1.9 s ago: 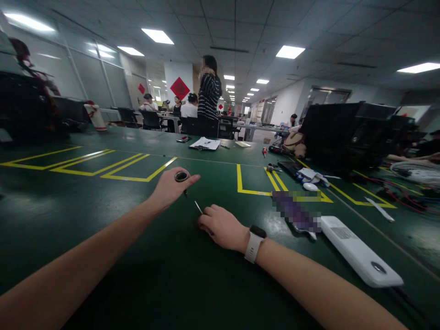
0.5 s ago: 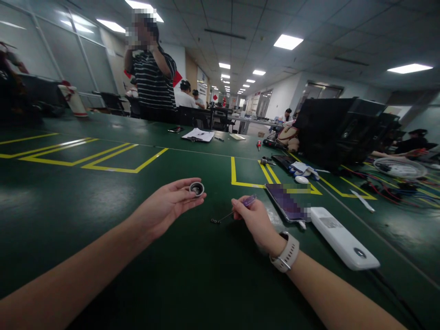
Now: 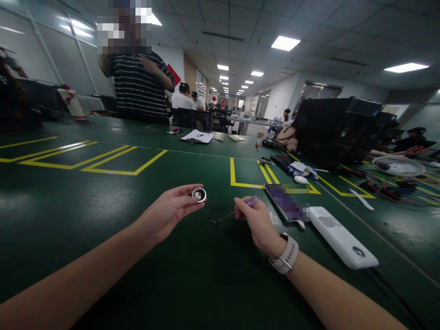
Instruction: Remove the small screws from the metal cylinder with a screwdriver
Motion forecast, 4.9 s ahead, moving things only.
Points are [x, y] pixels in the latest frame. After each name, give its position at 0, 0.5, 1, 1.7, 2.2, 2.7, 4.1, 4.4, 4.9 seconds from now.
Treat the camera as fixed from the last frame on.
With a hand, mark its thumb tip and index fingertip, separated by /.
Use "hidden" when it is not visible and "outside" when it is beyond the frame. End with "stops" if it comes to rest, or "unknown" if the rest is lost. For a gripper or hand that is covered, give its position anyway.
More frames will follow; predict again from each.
small metal cylinder: [199, 195] [203, 203] [205, 206] [201, 208] [200, 207] [197, 204] [204, 208] stops
purple-handled screwdriver: [239, 210] [238, 217] [226, 237] [222, 241] [245, 210] [235, 212] [228, 230] [227, 233] [224, 237]
left hand: [199, 201]/[202, 186] [207, 207]/[210, 193] [209, 208]/[212, 195] [208, 207]/[211, 198] [206, 206]/[209, 198] [203, 204]/[206, 195] [209, 208]/[211, 199] stops
right hand: [235, 198]/[236, 208] [231, 215]/[228, 219] [217, 238]/[211, 237] [213, 243]/[207, 243] [238, 206]/[232, 211] [229, 204]/[227, 215] [218, 229]/[212, 227] [216, 233]/[210, 229] [214, 235]/[206, 231]

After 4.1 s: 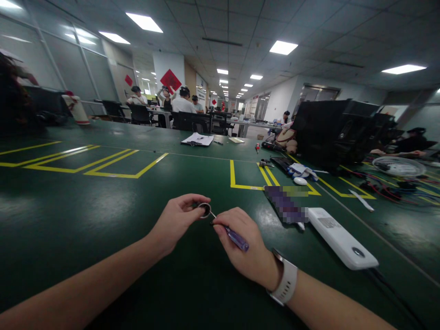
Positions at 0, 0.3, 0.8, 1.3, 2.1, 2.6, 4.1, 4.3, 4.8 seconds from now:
small metal cylinder: [204, 210] [204, 210] [204, 210] [197, 202] [202, 203] [206, 207] [204, 213] [200, 208] [187, 196]
purple-handled screwdriver: [228, 231] [227, 233] [224, 237] [239, 212] [233, 217] [234, 224] [226, 235] [227, 231] [219, 232]
left hand: [209, 210]/[211, 200] [210, 207]/[211, 200] [210, 207]/[212, 201] [205, 201]/[204, 193] [204, 205]/[205, 194] [208, 209]/[209, 201] [210, 211]/[212, 206] [205, 205]/[206, 200] [187, 196]/[191, 193]
right hand: [218, 230]/[212, 227] [216, 233]/[210, 230] [214, 235]/[207, 231] [231, 207]/[227, 216] [225, 211]/[224, 221] [226, 221]/[221, 224] [218, 234]/[213, 237] [219, 232]/[214, 234] [216, 235]/[209, 233]

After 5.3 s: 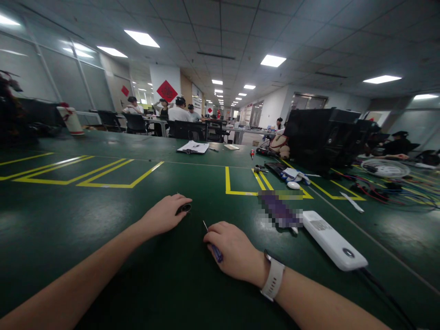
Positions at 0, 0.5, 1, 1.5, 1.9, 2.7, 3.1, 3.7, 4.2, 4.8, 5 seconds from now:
small metal cylinder: [184, 208] [187, 206] [189, 211] [200, 205] [197, 205] [194, 196] [195, 201] [196, 201] [196, 202] stops
purple-handled screwdriver: [212, 243] [212, 245] [215, 241] [219, 227] [220, 223] [214, 205] stops
left hand: [185, 212]/[192, 202] [191, 212]/[191, 204] [192, 215]/[193, 207] [207, 207]/[202, 208] [208, 209]/[202, 209] [203, 197]/[197, 200] [203, 200]/[198, 203] [204, 202]/[199, 205] [207, 204]/[200, 206] [205, 207]/[200, 209] [202, 206]/[198, 209]
right hand: [212, 250]/[203, 245] [213, 251]/[203, 246] [209, 248]/[204, 242] [214, 231]/[211, 225] [214, 227]/[211, 224] [210, 204]/[209, 205] [210, 207]/[209, 208] [212, 207]/[211, 208] stops

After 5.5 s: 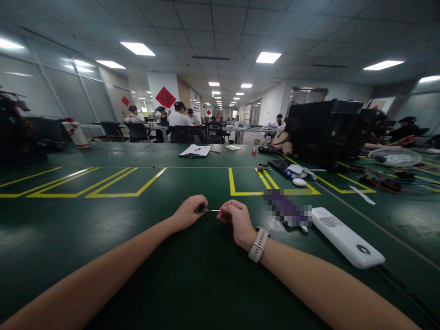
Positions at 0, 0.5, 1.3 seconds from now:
right hand: [223, 209]/[222, 211] [223, 210]/[222, 213] [212, 215]/[210, 217]

